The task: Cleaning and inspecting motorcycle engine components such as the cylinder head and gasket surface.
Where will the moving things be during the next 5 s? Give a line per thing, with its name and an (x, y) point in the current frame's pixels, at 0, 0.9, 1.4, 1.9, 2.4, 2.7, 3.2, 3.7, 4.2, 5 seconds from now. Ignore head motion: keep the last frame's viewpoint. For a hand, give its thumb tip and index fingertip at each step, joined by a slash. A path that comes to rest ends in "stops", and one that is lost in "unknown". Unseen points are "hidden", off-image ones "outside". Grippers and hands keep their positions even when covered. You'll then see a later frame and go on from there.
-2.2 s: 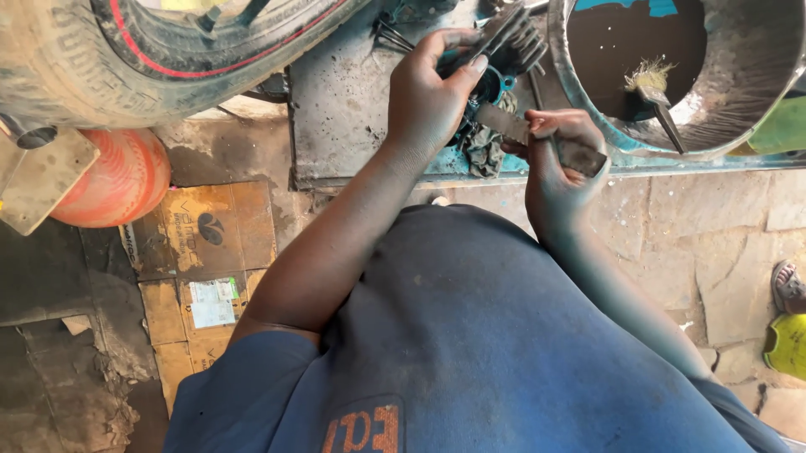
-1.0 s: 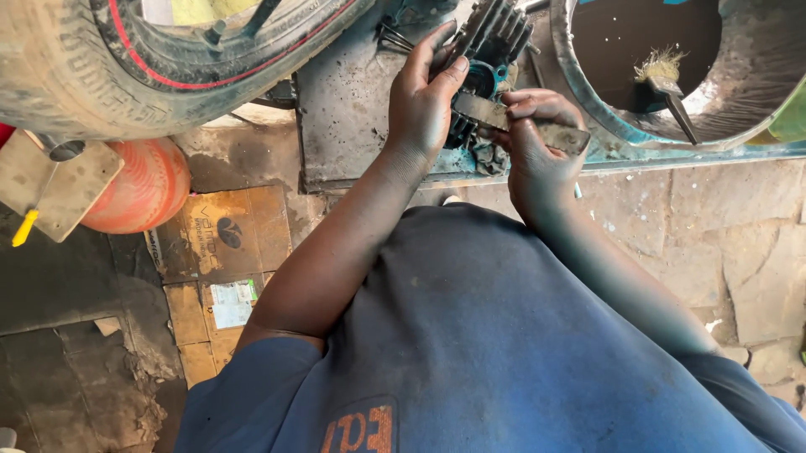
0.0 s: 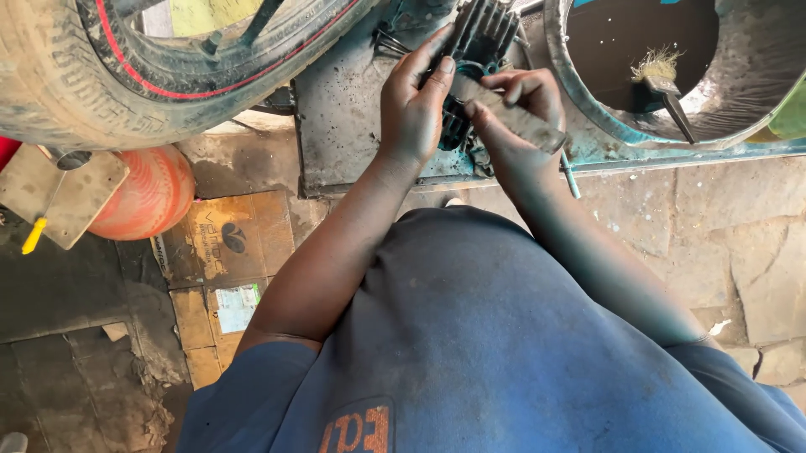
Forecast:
finned metal cylinder head: (472, 65) (467, 68) (465, 69) (469, 73) (467, 63) (461, 73) (459, 74) (459, 81) (449, 96) (459, 76)
flat metal scraper blade: (506, 113) (495, 110) (492, 121) (516, 116) (514, 97) (518, 67) (529, 29) (507, 33) (488, 44) (497, 35)
left hand: (450, 61)/(451, 26) (432, 55)/(448, 30) (434, 54)/(447, 28) (440, 56)/(451, 30) (426, 46)/(446, 24) (431, 41)/(451, 22) (431, 39)/(450, 21) (433, 41)/(453, 21) (440, 38)/(463, 19) (433, 31)/(455, 17)
right hand: (474, 106)/(508, 100) (468, 101)/(493, 114) (458, 113)/(491, 126) (484, 129)/(506, 120) (481, 103)/(504, 100) (480, 76)/(505, 64) (474, 46)/(495, 38) (474, 47)/(485, 38) (457, 60)/(473, 55) (480, 38)/(485, 22)

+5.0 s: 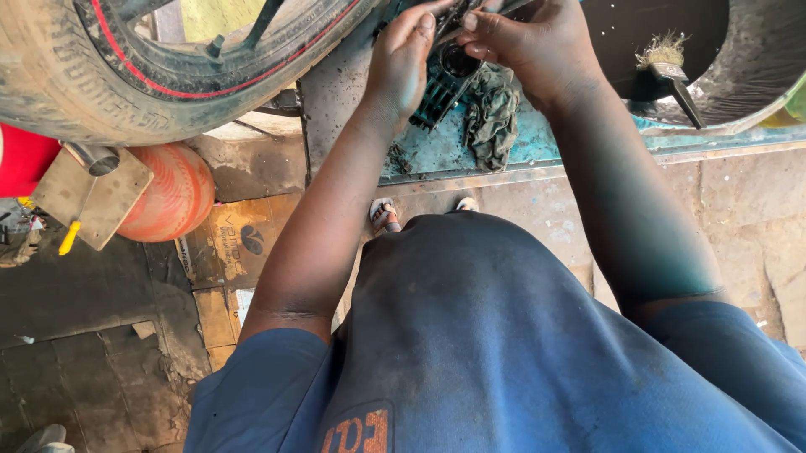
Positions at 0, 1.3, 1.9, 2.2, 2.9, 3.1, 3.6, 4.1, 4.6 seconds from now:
finned metal cylinder head: (456, 63) (450, 60) (447, 69) (457, 53) (465, 47) (466, 47) (476, 47) (473, 50) (468, 50)
flat metal scraper blade: (489, 15) (507, 17) (489, 19) (500, 6) (533, 31) (528, 28) (535, 24) (525, 27) (529, 60)
left hand: (427, 18)/(450, 3) (410, 8)/(442, 3) (434, 21)/(450, 4) (431, 15)/(446, 1) (434, 20)/(448, 5) (437, 23)/(449, 9) (447, 26)/(456, 10) (444, 32)/(454, 10) (424, 30)/(436, 11)
right hand: (471, 20)/(477, 4) (456, 28)/(483, 23) (451, 33)/(468, 30) (471, 23)/(484, 21) (505, 30)/(513, 16) (498, 29)/(503, 18) (493, 26)/(495, 15) (490, 39)/(487, 33) (488, 46)/(492, 40)

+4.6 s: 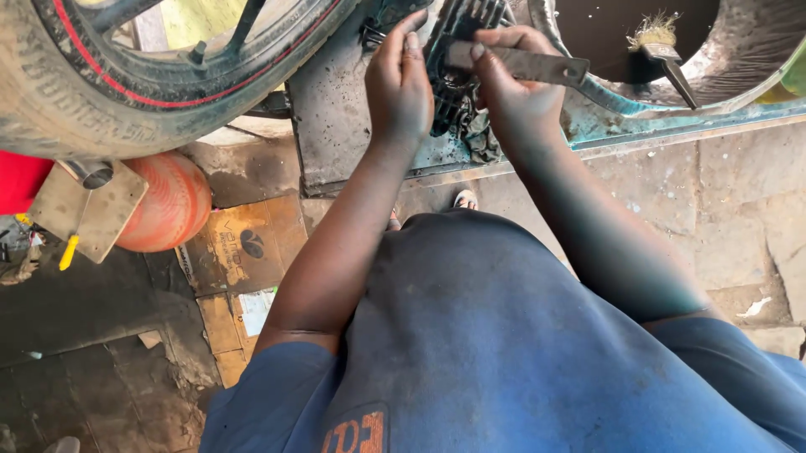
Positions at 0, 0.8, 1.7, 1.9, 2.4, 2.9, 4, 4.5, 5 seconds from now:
finned metal cylinder head: (457, 57) (442, 52) (435, 60) (430, 60) (438, 60) (438, 65) (377, 84) (398, 90) (421, 86)
flat metal scraper blade: (519, 64) (478, 94) (486, 100) (506, 89) (507, 94) (495, 91) (534, 139) (506, 88) (502, 85)
left hand: (412, 39)/(423, 18) (390, 47)/(404, 21) (414, 42)/(407, 29) (411, 42)/(405, 30) (417, 45)/(409, 31) (413, 47)/(407, 30) (379, 83)/(326, 47) (399, 121)/(354, 76) (405, 134)/(361, 74)
right hand: (477, 53)/(481, 47) (440, 75)/(447, 70) (447, 104)/(440, 94) (468, 89)/(468, 77) (466, 93)/(467, 82) (459, 100)/(460, 88) (503, 132)/(505, 123) (489, 71)/(468, 79) (505, 49)/(486, 67)

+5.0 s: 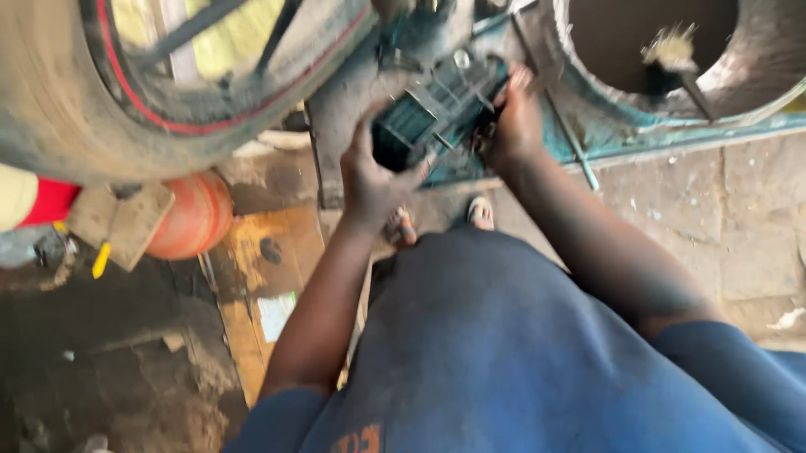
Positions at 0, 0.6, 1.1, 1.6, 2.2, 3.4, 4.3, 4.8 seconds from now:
finned metal cylinder head: (441, 108) (442, 104) (424, 118) (427, 121) (442, 125) (416, 125) (402, 125) (407, 121)
flat metal scraper blade: (521, 108) (517, 107) (459, 140) (458, 159) (531, 130) (492, 126) (475, 112) (491, 106)
left hand: (426, 156)/(385, 101) (427, 156)/(392, 114) (426, 171)/(383, 103) (441, 147)/(406, 97) (439, 147)/(430, 92) (379, 122)/(371, 112) (364, 117)/(351, 124) (368, 119)/(338, 126)
right hand: (522, 70)/(503, 88) (500, 73)/(495, 72) (443, 118)/(436, 97) (430, 156)/(425, 119) (511, 126)/(494, 119) (475, 126)/(475, 116) (457, 114)/(456, 104) (487, 104)/(477, 91)

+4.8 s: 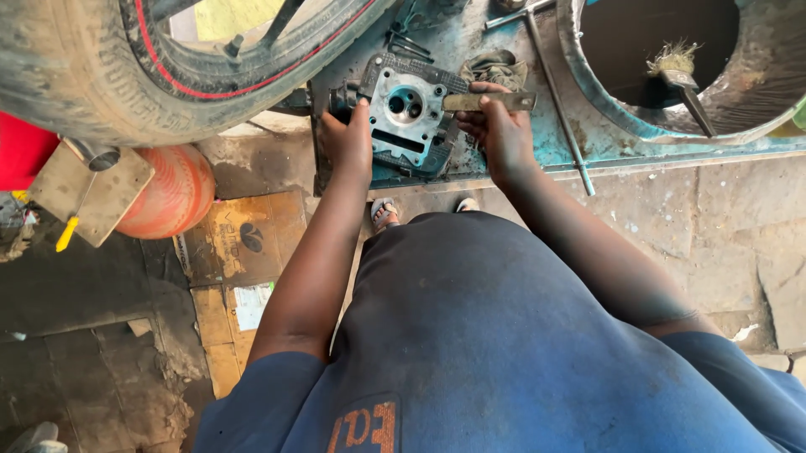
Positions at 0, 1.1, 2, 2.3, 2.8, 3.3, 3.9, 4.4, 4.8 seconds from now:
flat metal scraper blade: (489, 102) (460, 151) (435, 114) (438, 115) (434, 110) (429, 105) (442, 112) (436, 109) (431, 107)
left hand: (364, 105)/(333, 109) (415, 128)/(420, 107) (432, 148)/(428, 96) stops
right hand: (485, 100)/(476, 86) (464, 159)/(463, 131) (454, 132)/(440, 113) (453, 136)/(440, 103) (461, 95)/(420, 105) (446, 119)/(457, 103) (445, 120)/(462, 132) (442, 100)/(440, 100) (452, 116)/(458, 110)

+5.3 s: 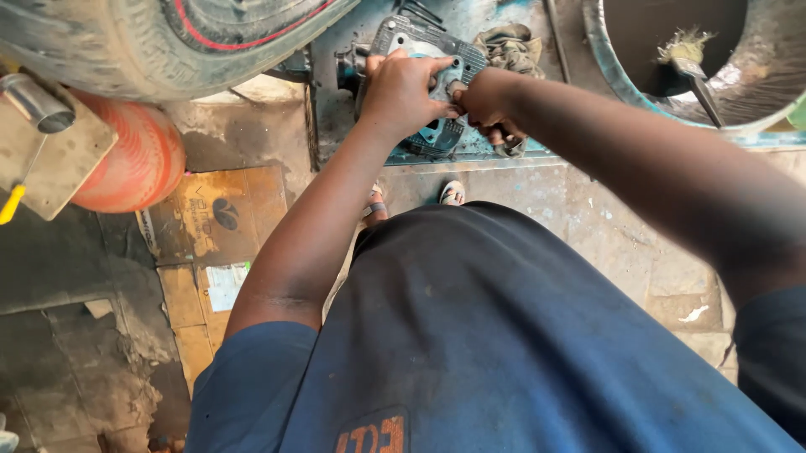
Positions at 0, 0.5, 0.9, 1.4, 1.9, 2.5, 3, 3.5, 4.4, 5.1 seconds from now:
finned metal cylinder head: (423, 86) (411, 84) (403, 86) (410, 90) (412, 91) (416, 100) (458, 74) stops
flat metal scraper blade: (458, 92) (458, 91) (458, 90) (457, 89) (474, 99) (497, 114) (537, 177) (535, 176) (558, 174) (537, 140)
left hand: (455, 119)/(451, 62) (454, 117)/(449, 62) (455, 115)/(448, 57) (457, 115)/(450, 59) (456, 114)/(448, 57) (457, 114)/(448, 80) (447, 97)/(447, 85) (449, 107)/(457, 89) (443, 101)/(425, 77) (461, 121)/(454, 91)
right hand: (453, 97)/(464, 122) (471, 84)/(468, 72) (473, 97)/(473, 89) (450, 89)/(470, 116) (467, 84)/(470, 67) (486, 97)/(486, 120) (528, 167)/(523, 177) (527, 171)/(522, 178) (544, 175)/(541, 181) (538, 152)/(533, 111)

